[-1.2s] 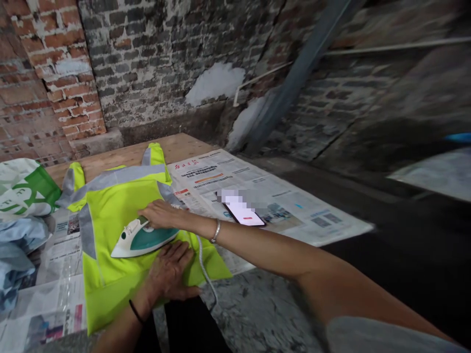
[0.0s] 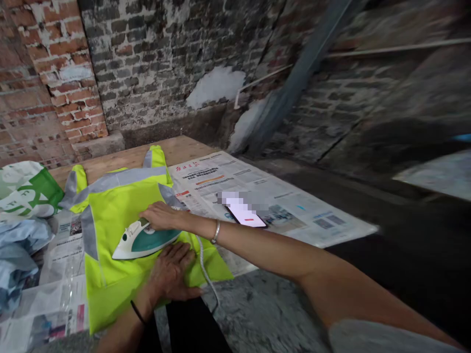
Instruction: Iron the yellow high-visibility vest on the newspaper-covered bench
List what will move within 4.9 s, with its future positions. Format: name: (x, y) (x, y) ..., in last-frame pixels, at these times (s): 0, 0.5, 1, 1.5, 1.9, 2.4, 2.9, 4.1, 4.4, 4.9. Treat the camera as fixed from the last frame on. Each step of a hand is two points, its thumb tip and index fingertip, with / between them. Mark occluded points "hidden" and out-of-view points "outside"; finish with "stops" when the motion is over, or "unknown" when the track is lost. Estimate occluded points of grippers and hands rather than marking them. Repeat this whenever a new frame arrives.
white and teal clothes iron: (146, 240) (134, 196) (142, 221) (141, 218) (136, 193) (146, 235) (137, 200) (136, 202) (137, 195) (148, 236)
right hand: (147, 226)/(143, 222) (133, 189)/(132, 184) (141, 214)/(139, 208) (141, 209)/(137, 202) (134, 188)/(132, 182) (147, 225)/(143, 219) (136, 193)/(134, 186) (136, 195)/(134, 189) (135, 191)/(134, 185) (149, 224)/(144, 219)

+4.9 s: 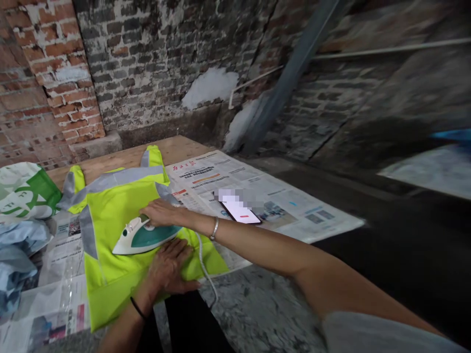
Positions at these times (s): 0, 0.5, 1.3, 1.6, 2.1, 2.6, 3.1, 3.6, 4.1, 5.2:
white and teal clothes iron: (146, 235) (133, 196) (143, 232) (135, 202) (136, 210) (141, 223) (134, 192) (145, 232) (135, 196) (136, 200)
right hand: (147, 223)/(143, 218) (133, 189)/(131, 184) (143, 220)/(139, 213) (133, 196)/(131, 190) (135, 204)/(134, 199) (139, 214)/(135, 206) (132, 187)/(132, 181) (146, 221)/(142, 217) (133, 190)/(132, 184) (135, 193)/(134, 189)

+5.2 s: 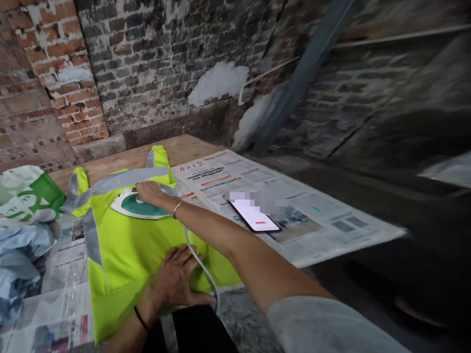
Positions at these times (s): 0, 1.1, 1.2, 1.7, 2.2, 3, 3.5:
white and teal clothes iron: (141, 204) (138, 218) (144, 208) (155, 224) (157, 212) (152, 251) (139, 205)
left hand: (213, 304)/(201, 256) (103, 231)/(100, 222) (104, 231)/(100, 222) (104, 231)/(100, 222) (104, 231)/(100, 222) (185, 320)/(169, 283) (182, 316)/(170, 288)
right hand: (139, 197)/(139, 192) (127, 206)/(133, 202) (133, 196)/(139, 196) (142, 210)/(146, 206) (146, 199)/(150, 199) (141, 247)/(144, 237) (126, 197)/(134, 193)

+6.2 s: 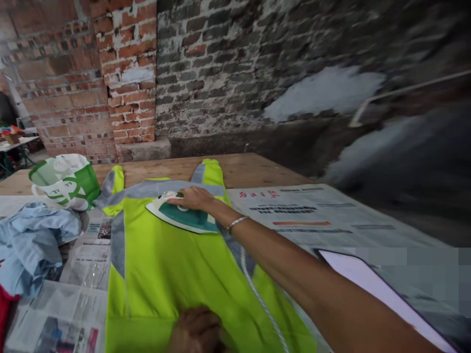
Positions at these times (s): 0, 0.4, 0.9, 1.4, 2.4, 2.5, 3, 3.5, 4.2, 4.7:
white and teal clothes iron: (184, 213) (196, 276) (180, 212) (183, 243) (181, 238) (182, 220) (179, 227) (181, 230) (182, 253) (188, 218)
left hand: (223, 346)/(227, 337) (222, 348)/(233, 345) (213, 348)/(230, 339) (215, 339)/(227, 336) (222, 341)/(226, 327) (222, 340)/(226, 327) (220, 335)/(226, 327) (226, 343)/(229, 331) (223, 337)/(231, 334) outside
right hand: (167, 202)/(180, 200) (179, 267)/(193, 258) (164, 202)/(177, 199) (166, 235)/(181, 229) (177, 240)/(181, 218) (173, 222)/(181, 204) (173, 230)/(181, 213) (177, 232)/(182, 212) (184, 256)/(182, 231) (178, 213)/(189, 200)

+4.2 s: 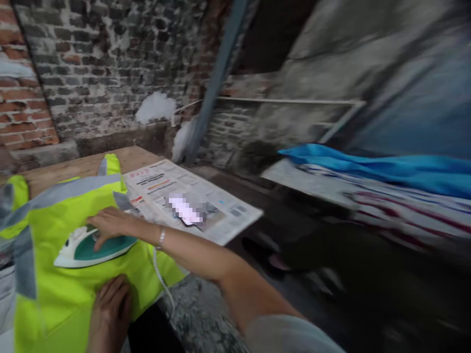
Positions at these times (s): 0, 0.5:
white and teal clothes iron: (95, 246) (99, 214)
left hand: (128, 292)/(133, 286) (134, 306)/(140, 297)
right hand: (96, 248)/(92, 227) (90, 213)/(97, 198)

